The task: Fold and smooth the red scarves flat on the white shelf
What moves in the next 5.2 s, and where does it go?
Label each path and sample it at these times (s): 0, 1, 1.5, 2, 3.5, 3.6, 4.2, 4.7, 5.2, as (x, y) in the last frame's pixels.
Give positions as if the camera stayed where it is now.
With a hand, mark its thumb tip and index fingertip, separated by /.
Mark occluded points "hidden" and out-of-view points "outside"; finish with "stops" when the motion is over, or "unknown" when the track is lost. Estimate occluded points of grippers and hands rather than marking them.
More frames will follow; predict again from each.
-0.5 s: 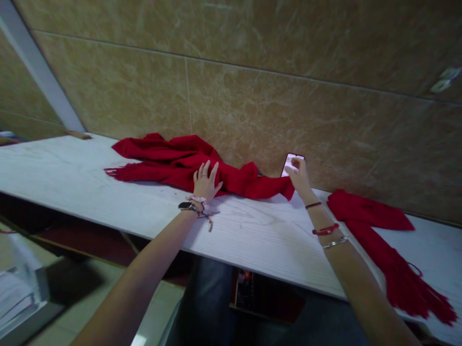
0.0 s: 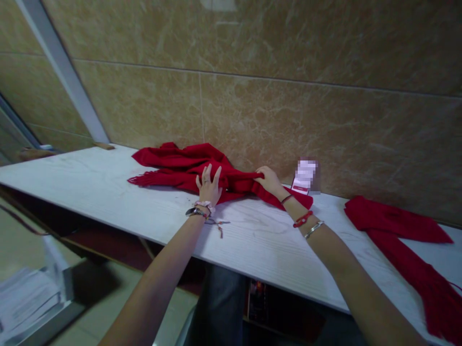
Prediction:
red fringed scarf: (253, 185) (267, 208) (271, 211) hidden (273, 200) (268, 192) (297, 197) (291, 195) (309, 205)
bunch of red scarves: (180, 165) (195, 168) (199, 168) (199, 166) (200, 169) (199, 167) (202, 170) stops
left hand: (219, 186)/(222, 168) (243, 196)/(244, 178) (256, 217)/(264, 203) (254, 205)/(255, 206) (247, 203)/(257, 198) (231, 187)/(238, 185) (245, 197)/(247, 180) (242, 196)/(250, 184) (245, 188)/(248, 178)
right hand: (254, 178)/(253, 177) (268, 206)/(264, 204) (281, 201)/(279, 191) unknown

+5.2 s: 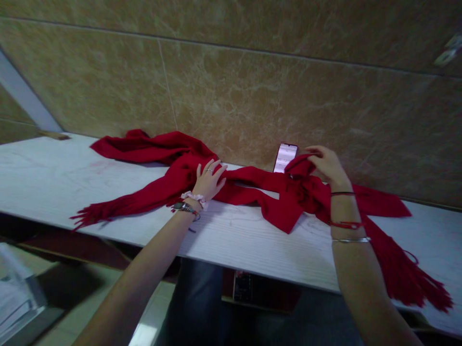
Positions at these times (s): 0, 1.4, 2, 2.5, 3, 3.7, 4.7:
red fringed scarf: (289, 192) (299, 192) (298, 198) (298, 198) (298, 198) (285, 196) (265, 198)
bunch of red scarves: (172, 161) hidden (162, 158) stops
right hand: (290, 176)/(288, 160) (243, 178)/(240, 176) (193, 169)/(184, 149) (194, 177)/(191, 158) (208, 180)/(206, 165) (294, 190)/(287, 186) (290, 193)/(287, 192)

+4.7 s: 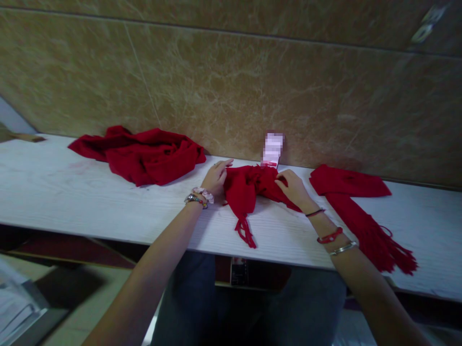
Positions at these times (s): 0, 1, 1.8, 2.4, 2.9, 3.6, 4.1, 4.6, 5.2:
left hand: (225, 172)/(233, 162) (206, 164)/(209, 155) (239, 186)/(251, 178) (248, 197)/(259, 186) (254, 194)/(258, 186) (256, 190)/(258, 189) (254, 195)/(259, 190) (252, 190)/(252, 190) (252, 184)/(251, 185)
right hand: (276, 181)/(274, 180) (285, 176)/(279, 176) (281, 176)/(277, 177) (278, 183)/(276, 181) (268, 191)/(266, 188) (268, 188)/(268, 191) (267, 189)/(267, 193) (271, 197)/(271, 199) (272, 192)/(271, 191)

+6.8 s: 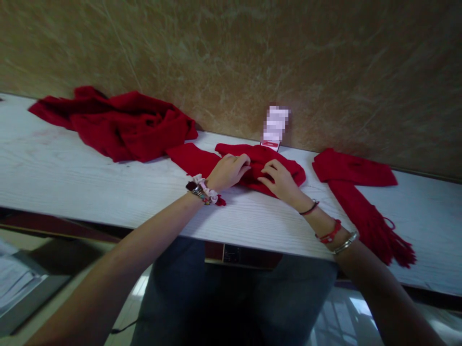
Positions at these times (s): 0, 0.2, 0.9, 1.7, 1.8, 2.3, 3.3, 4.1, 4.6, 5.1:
red fringed scarf: (256, 165) (254, 166) (246, 164) (255, 168) (255, 168) (260, 157) (244, 162) (248, 166) (252, 168) (254, 173)
left hand: (249, 166)/(247, 166) (249, 166)/(247, 166) (227, 145)/(227, 147) (250, 167)/(250, 167) (250, 166)/(250, 167) (229, 143)/(230, 147) (219, 133)/(217, 137) (226, 152)/(234, 149) (239, 163)/(248, 159) (245, 169)/(252, 160)
right hand: (259, 177)/(257, 176) (260, 175)/(257, 169) (266, 177)/(269, 178) (269, 174)/(266, 179) (269, 176)/(266, 181) (346, 142)/(334, 150) (286, 168)/(283, 167) (283, 176)/(278, 174) (296, 171)/(285, 166) (292, 174)/(281, 168)

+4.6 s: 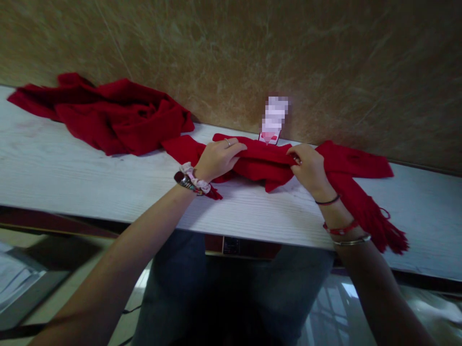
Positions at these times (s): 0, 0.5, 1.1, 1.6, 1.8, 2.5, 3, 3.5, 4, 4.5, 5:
red fringed scarf: (251, 161) (253, 165) (254, 167) (256, 166) (255, 167) (258, 167) (255, 170) (258, 168) (259, 171) (256, 171) (259, 178)
left hand: (238, 155)/(247, 151) (244, 162)/(251, 152) (241, 152)/(240, 148) (253, 171)/(246, 162) (245, 162)/(237, 160) (251, 176)/(248, 167) (237, 165)/(236, 166) (256, 182)/(258, 178) (254, 176)/(253, 169) (248, 158)/(250, 159) (235, 146)/(235, 146)
right hand: (295, 163)/(284, 158) (291, 167)/(280, 160) (293, 155)/(290, 149) (269, 171)/(267, 171) (271, 168)/(269, 168) (274, 179)/(267, 182) (282, 178)/(279, 178) (277, 184)/(271, 184) (287, 169)/(279, 170) (280, 173)/(284, 172) (295, 178)/(294, 171)

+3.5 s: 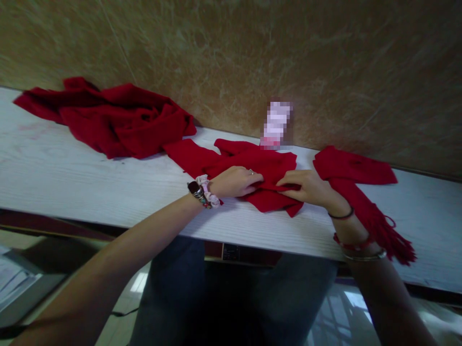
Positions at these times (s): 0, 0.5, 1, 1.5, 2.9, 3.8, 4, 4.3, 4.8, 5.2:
red fringed scarf: (260, 173) (261, 176) (258, 176) (261, 184) (263, 175) (266, 174) (268, 173) (252, 175) (262, 172) (258, 180)
left hand: (258, 188)/(259, 183) (256, 181)/(255, 174) (250, 163)/(252, 163) (237, 151)/(237, 151) (261, 175)/(264, 173) (236, 158)/(250, 150) (225, 152)/(241, 146) (225, 153)/(236, 145) (220, 151)/(234, 143) (249, 174)/(256, 169)
right hand: (279, 190)/(273, 189) (289, 175)/(281, 175) (282, 179)/(286, 178) (298, 184)/(296, 177) (295, 174)/(283, 171) (340, 151)/(337, 144) (355, 146)/(353, 141) (281, 180)/(276, 163) (343, 148)/(339, 145) (269, 182)/(264, 178)

